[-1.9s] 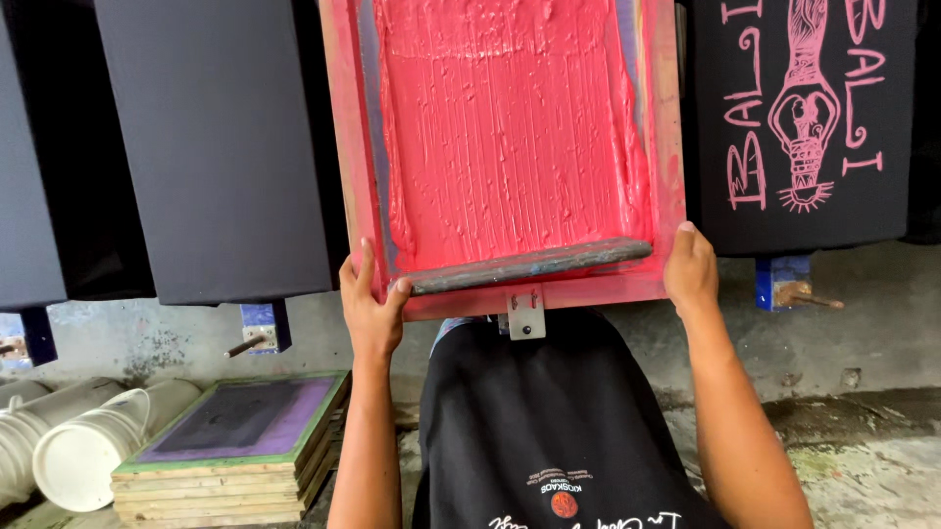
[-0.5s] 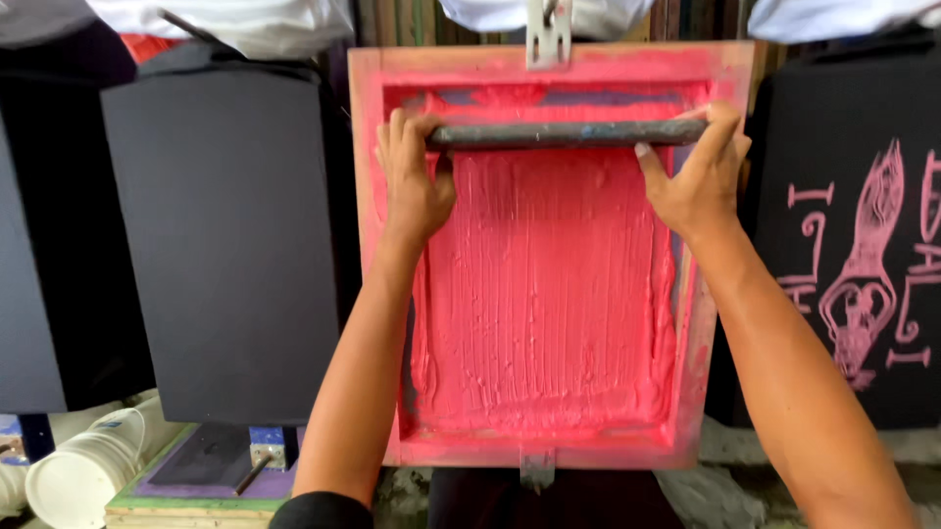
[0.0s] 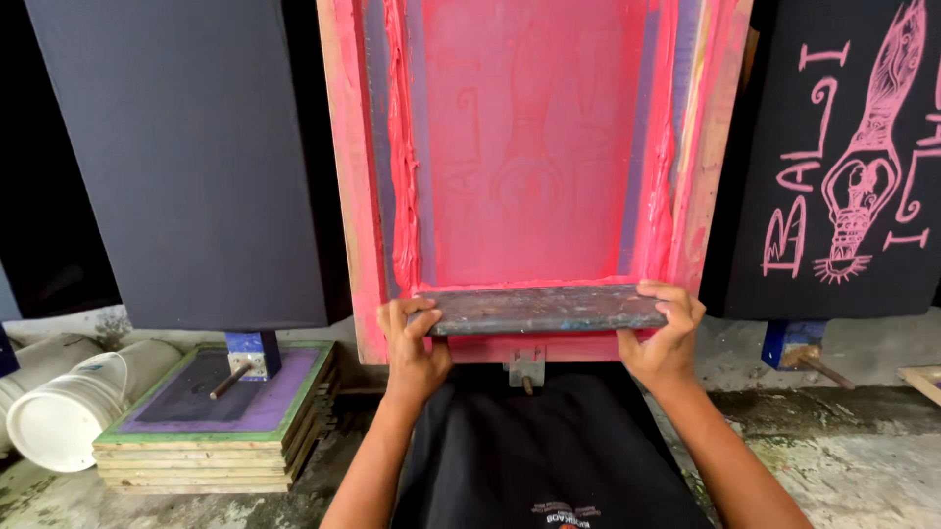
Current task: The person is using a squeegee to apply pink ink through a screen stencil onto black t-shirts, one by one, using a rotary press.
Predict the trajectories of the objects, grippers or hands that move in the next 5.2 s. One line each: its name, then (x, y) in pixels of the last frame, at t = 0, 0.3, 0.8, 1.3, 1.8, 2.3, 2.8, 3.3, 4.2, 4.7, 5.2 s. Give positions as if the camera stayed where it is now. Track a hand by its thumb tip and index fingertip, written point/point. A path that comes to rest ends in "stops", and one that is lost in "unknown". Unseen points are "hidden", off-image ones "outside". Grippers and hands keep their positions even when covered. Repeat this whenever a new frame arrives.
wooden printing screen with pink ink: (532, 140) (532, 140) (532, 140) (532, 140) (532, 140) (532, 140) (533, 158) (499, 119) (552, 152) (594, 186) (597, 190)
dark gray squeegee: (541, 310) (542, 347) (566, 47) (558, 15) (532, 341) (536, 366) (539, 386) (533, 418) (566, 374) (604, 420) (607, 428)
left hand: (433, 319)/(440, 313) (434, 353)/(443, 349) (420, 79)/(422, 42) (420, 42)/(420, 14) (426, 351)/(434, 351) (432, 413)/(409, 382) (409, 396)/(341, 329) (353, 457)/(270, 379) (415, 380)/(355, 330) (450, 417)/(379, 354) (447, 417)/(378, 356)
right hand: (616, 305)/(655, 299) (624, 340)/(659, 346) (642, 58)/(710, 23) (627, 15)/outside (609, 342)/(646, 348) (617, 368)/(656, 372) (727, 228)/(722, 218) (770, 187)/(741, 205) (748, 193)/(748, 180) (502, 171)/(487, 122) (498, 159)/(482, 114)

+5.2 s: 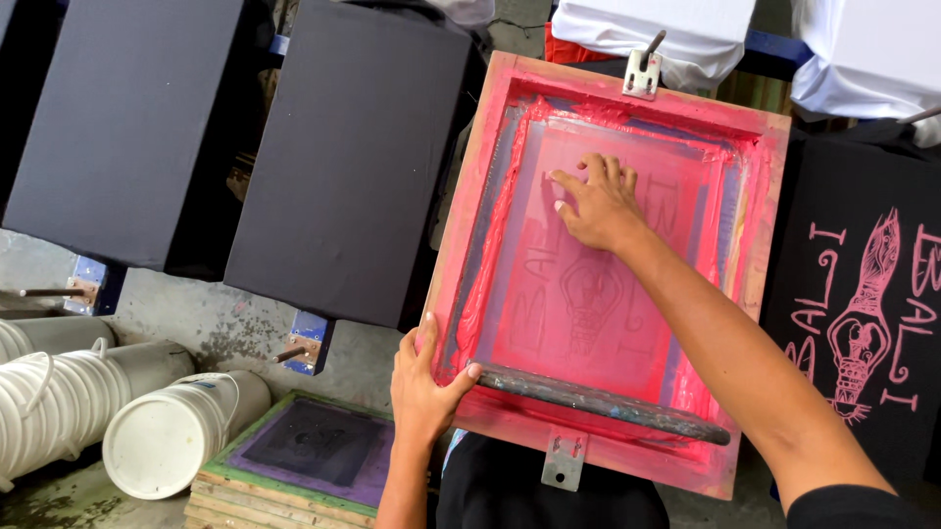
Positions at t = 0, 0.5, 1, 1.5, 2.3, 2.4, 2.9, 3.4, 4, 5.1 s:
wooden printing screen with pink ink: (603, 272) (600, 258) (584, 238) (590, 238) (595, 239) (592, 243) (594, 261) (588, 267) (590, 262) (579, 220)
dark gray squeegee: (600, 403) (594, 390) (581, 383) (595, 374) (608, 399) (601, 408) (612, 271) (626, 165) (573, 395) (546, 374)
left hand: (478, 366)/(432, 312) (473, 355)/(431, 305) (467, 360)/(411, 320) (561, 453)/(542, 473) (564, 459)/(534, 475) (565, 461)/(536, 477) (562, 476)/(530, 491) (554, 482)/(535, 495) (447, 353)/(404, 308) (439, 342)/(404, 291)
right hand: (558, 202)/(553, 173) (692, 322)/(691, 340) (580, 404)/(585, 364) (588, 380)/(591, 362) (602, 411)/(600, 386) (597, 421)/(593, 395) (608, 283)/(607, 271) (630, 178)/(625, 168) (575, 405)/(564, 386) (693, 384)/(692, 386)

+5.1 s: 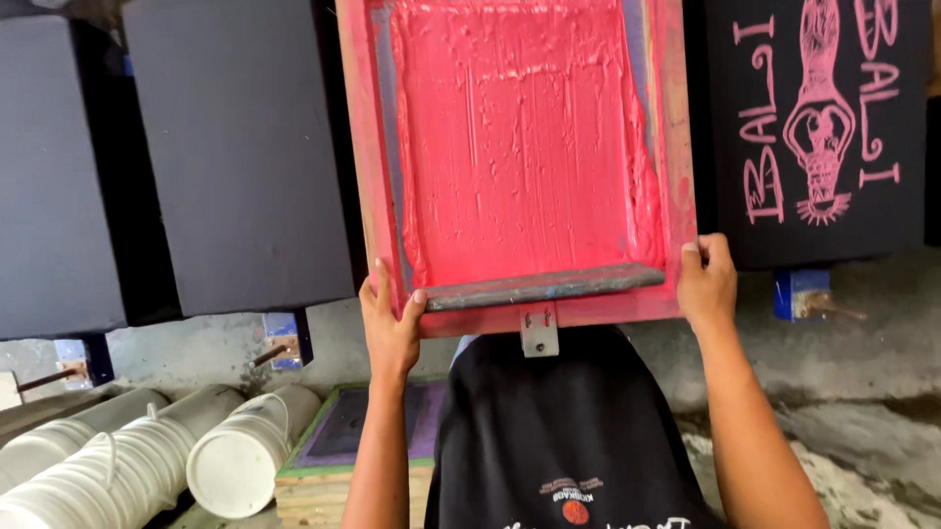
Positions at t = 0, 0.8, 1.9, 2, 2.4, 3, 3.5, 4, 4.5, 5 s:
wooden printing screen with pink ink: (518, 125) (526, 145) (526, 145) (526, 145) (526, 145) (526, 145) (526, 145) (526, 145) (528, 154) (457, 141)
dark gray squeegee: (541, 288) (555, 249) (562, 322) (557, 320) (557, 225) (543, 153) (560, 305) (548, 284) (548, 283) (506, 286)
left hand: (427, 296)/(381, 261) (434, 256)/(442, 234) (459, 352)/(466, 336) (458, 346)/(466, 331) (441, 246)/(447, 223) (425, 199)/(430, 175) (456, 333)/(462, 322) (456, 313)/(440, 289) (442, 300)/(384, 261) (372, 308)/(309, 264)
right hand: (692, 245)/(692, 247) (621, 253)/(644, 219) (643, 316)/(673, 317) (641, 314)/(671, 312) (623, 223)/(658, 199) (616, 154)/(650, 122) (637, 297)/(665, 298) (623, 285)/(653, 275) (685, 142)/(689, 134) (670, 97)/(663, 137)

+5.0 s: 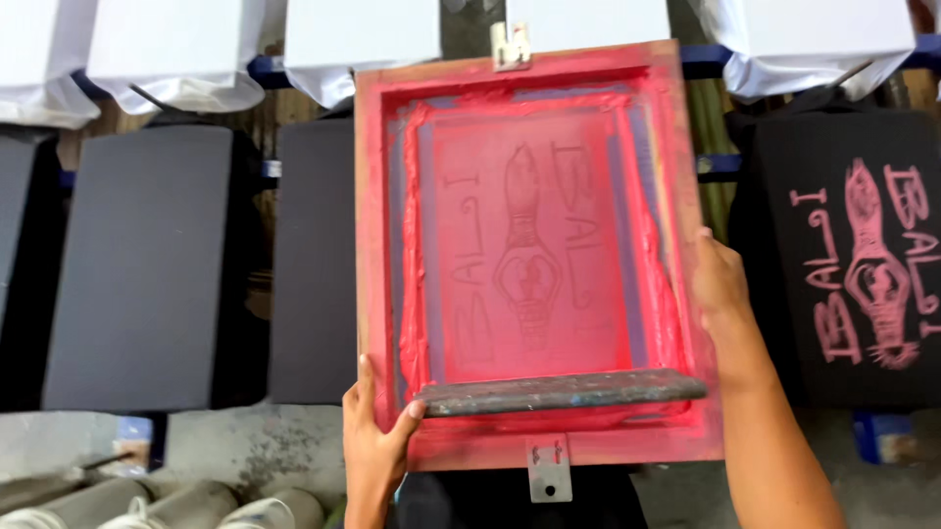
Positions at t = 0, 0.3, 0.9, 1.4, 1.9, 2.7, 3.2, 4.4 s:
wooden printing screen with pink ink: (529, 253) (425, 279) (409, 281) (416, 285) (416, 285) (415, 283) (415, 284) (389, 275)
dark gray squeegee: (559, 392) (451, 390) (446, 394) (458, 405) (458, 407) (460, 403) (460, 405) (444, 412)
left hand: (424, 405)/(363, 355) (311, 390)/(274, 355) (317, 393)/(279, 358) (331, 405)/(288, 366) (333, 408)/(289, 365) (336, 404)/(290, 363) (334, 405)/(291, 364) (333, 426)/(289, 362)
right hand: (707, 231)/(702, 263) (593, 240)/(594, 270) (494, 238)/(509, 209) (449, 229)/(457, 202) (463, 239)/(458, 208) (479, 254)/(464, 226) (479, 240)/(462, 215) (425, 362)/(420, 354)

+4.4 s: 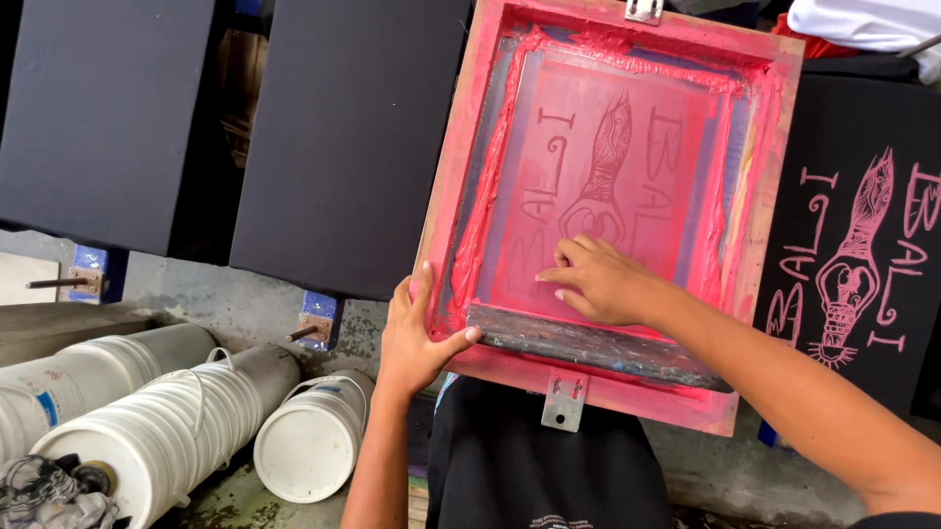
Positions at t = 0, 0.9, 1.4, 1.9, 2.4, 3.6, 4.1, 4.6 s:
wooden printing screen with pink ink: (603, 203) (596, 202) (598, 196) (593, 192) (598, 198) (609, 208) (599, 218) (426, 166)
dark gray squeegee: (595, 348) (585, 332) (602, 302) (614, 331) (603, 301) (593, 330) (593, 335) (409, 279)
left hand: (483, 336)/(429, 261) (481, 318)/(429, 254) (547, 380)/(516, 401) (564, 407)/(546, 434) (562, 416)/(543, 440) (461, 297)/(417, 254) (465, 300)/(420, 250) (264, 247)/(247, 213)
right hand: (562, 294)/(552, 284) (579, 282)/(552, 273) (598, 317)/(596, 295) (604, 344)/(599, 317) (594, 314)/(591, 294) (595, 339)/(578, 320) (745, 312)/(725, 333) (582, 268)/(569, 295)

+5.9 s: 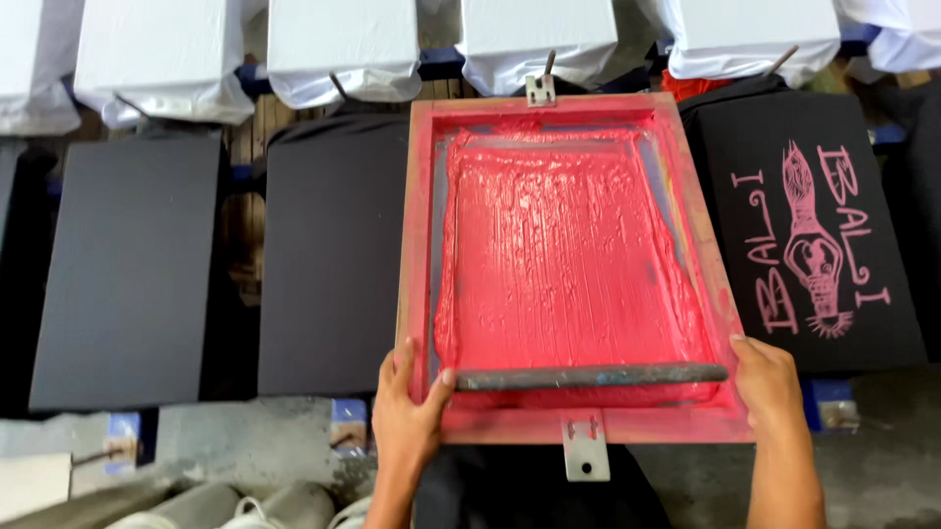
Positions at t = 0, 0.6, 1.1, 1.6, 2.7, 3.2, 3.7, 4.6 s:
wooden printing screen with pink ink: (562, 262) (560, 229) (559, 236) (571, 237) stops
dark gray squeegee: (588, 378) (577, 338) (573, 365) (574, 362) (599, 417) (579, 174) (585, 344) (570, 363)
left hand: (448, 375)/(410, 341) (454, 342)/(421, 323) (464, 369)/(425, 340) (471, 368)/(475, 339) (479, 459)/(494, 424) (472, 195)/(481, 179) (477, 366)/(486, 353) (542, 426)/(520, 428)
right hand: (735, 335)/(726, 351) (710, 300)/(708, 317) (701, 325)/(700, 315) (639, 363)/(654, 329) (688, 421)/(713, 406) (629, 191)/(674, 154) (648, 340)/(683, 324) (648, 367)/(664, 341)

